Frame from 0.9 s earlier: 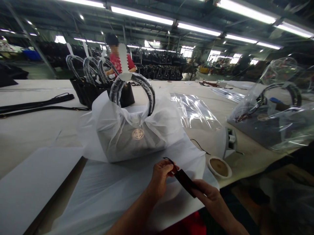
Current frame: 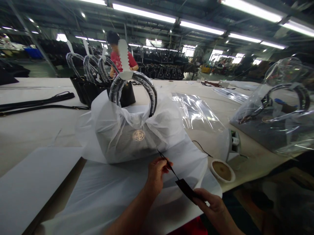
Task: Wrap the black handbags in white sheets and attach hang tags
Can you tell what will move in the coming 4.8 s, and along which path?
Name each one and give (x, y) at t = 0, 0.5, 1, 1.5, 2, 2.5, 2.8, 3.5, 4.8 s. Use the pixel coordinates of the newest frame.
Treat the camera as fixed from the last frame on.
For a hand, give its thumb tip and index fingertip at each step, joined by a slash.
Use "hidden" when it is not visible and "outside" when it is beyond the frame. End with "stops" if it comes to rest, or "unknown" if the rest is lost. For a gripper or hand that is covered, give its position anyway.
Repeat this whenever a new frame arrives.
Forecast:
black hang tag with string: (187, 191) (177, 194) (155, 194) (138, 168) (127, 152) (127, 151) (128, 151) (122, 154) (116, 142)
black handbag in white wrap: (132, 132) (132, 132) (132, 132) (134, 128) (130, 130) (130, 130) (130, 130) (126, 132) (126, 129)
left hand: (167, 161)/(168, 160) (164, 160)/(165, 161) (125, 118)/(114, 96) (124, 150)/(131, 144) (105, 125)/(115, 123) (113, 123)/(116, 125) (104, 127)/(108, 127) (107, 144)/(110, 147) (108, 173)/(116, 160)
right hand: (193, 198)/(189, 197) (175, 178)/(175, 163) (146, 164)/(148, 171) (128, 139)/(133, 146) (114, 126)/(113, 126) (114, 126)/(116, 125) (120, 127)/(121, 128) (114, 136)/(118, 134) (113, 145)/(118, 148)

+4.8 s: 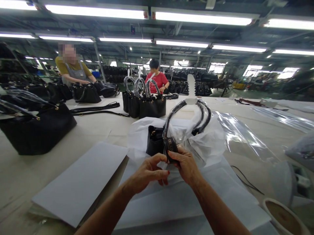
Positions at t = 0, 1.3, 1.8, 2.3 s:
black hang tag with string: (171, 149) (168, 144) (147, 161) (149, 177)
left hand: (171, 175)/(170, 165) (169, 152)/(165, 158) (143, 162)/(136, 174) (139, 177)/(135, 186)
right hand: (168, 152)/(169, 155) (169, 152)/(170, 154) (170, 151)/(170, 144) (172, 155)/(172, 148)

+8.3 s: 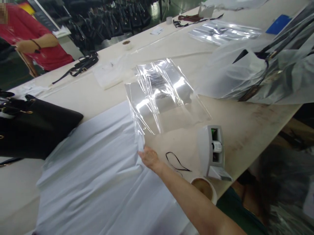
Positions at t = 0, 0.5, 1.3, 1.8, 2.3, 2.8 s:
white wrapping sheet: (101, 176) (99, 180) (93, 179) (97, 169) stops
right hand: (139, 152)/(142, 152) (157, 149)/(156, 151) (159, 161)/(156, 158) (198, 183)/(199, 189) outside (178, 179)/(175, 179)

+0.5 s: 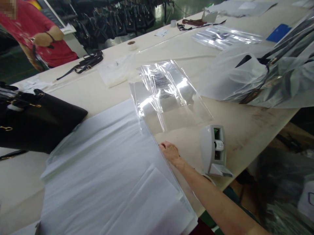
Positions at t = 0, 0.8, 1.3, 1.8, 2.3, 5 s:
white wrapping sheet: (105, 173) (100, 172) (104, 162) (104, 162) (104, 162) hidden
black string loop: (180, 161) (180, 161) (180, 161) (180, 161) (178, 159) (229, 116)
right hand: (160, 146)/(160, 148) (163, 158)/(160, 155) (202, 178)/(203, 183) (217, 228)/outside (180, 175)/(177, 176) outside

